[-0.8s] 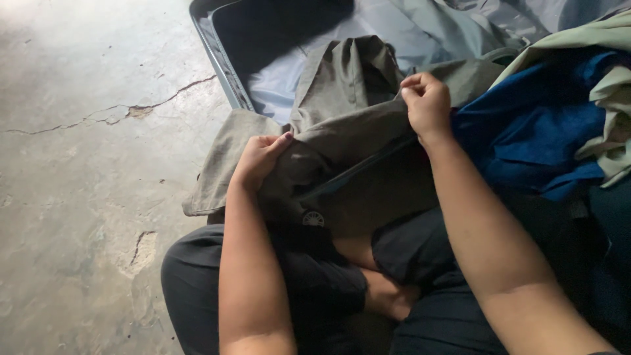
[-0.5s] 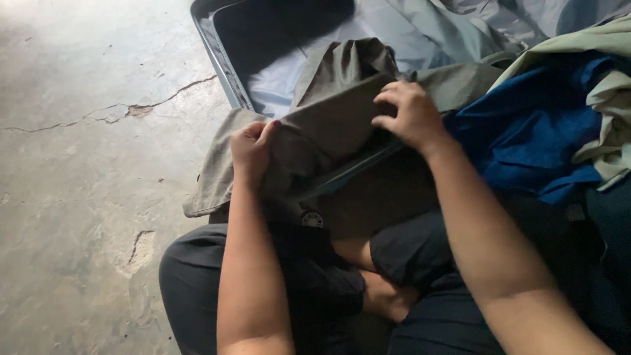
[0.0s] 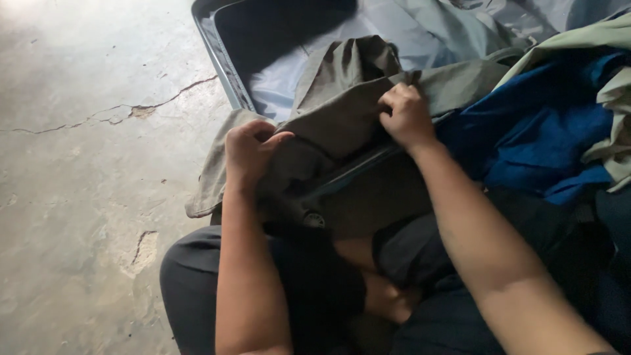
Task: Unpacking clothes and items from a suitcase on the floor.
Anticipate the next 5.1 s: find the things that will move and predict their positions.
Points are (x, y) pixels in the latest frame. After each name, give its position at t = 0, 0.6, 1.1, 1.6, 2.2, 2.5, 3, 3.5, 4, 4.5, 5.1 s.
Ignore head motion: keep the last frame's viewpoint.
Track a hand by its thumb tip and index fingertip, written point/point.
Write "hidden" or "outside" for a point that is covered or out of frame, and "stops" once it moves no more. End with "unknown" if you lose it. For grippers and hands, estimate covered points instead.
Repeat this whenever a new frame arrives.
olive-gray garment: (337, 118) (324, 128) (316, 124) (313, 128) (309, 136) (317, 145) (317, 143) (307, 140) (307, 140) (302, 143) (320, 136)
left hand: (289, 135)/(275, 131) (262, 127)/(251, 120) (234, 119)/(230, 122) (231, 123)/(231, 120) (262, 139)/(262, 129) (302, 195)/(311, 182) (264, 154)/(274, 141) (250, 136)/(255, 124) (261, 148)/(264, 139) (241, 146)/(236, 139) (249, 149)/(258, 133)
right hand: (383, 112)/(382, 103) (388, 118)/(385, 110) (366, 147)/(359, 125) (355, 153)/(336, 134) (344, 165)/(347, 159) (355, 150)/(350, 150) (360, 150)/(354, 144) (339, 161)/(334, 158) (342, 162)/(321, 159) (334, 163)/(316, 151) (381, 104)/(382, 106)

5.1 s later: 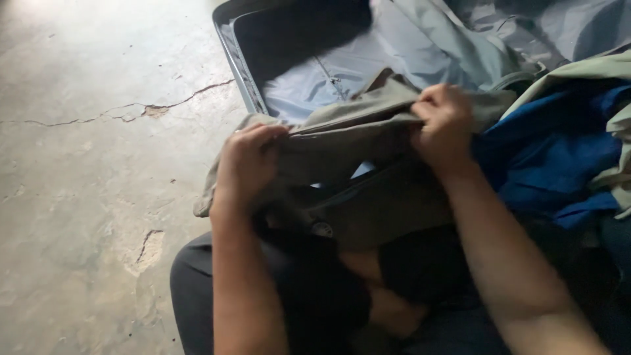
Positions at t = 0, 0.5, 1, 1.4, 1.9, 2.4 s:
olive-gray garment: (345, 138) (344, 132) (346, 134) (349, 130) (355, 123) (351, 122)
left hand: (275, 142)/(286, 127) (285, 134)/(293, 120) (281, 133)/(288, 132) (281, 137)/(285, 141) (339, 150)/(331, 106) (390, 131)/(387, 118)
right hand: (408, 114)/(408, 116) (413, 142)/(398, 137) (404, 154)/(400, 138) (409, 113)/(411, 109) (399, 127)/(404, 122) (403, 135)/(408, 128)

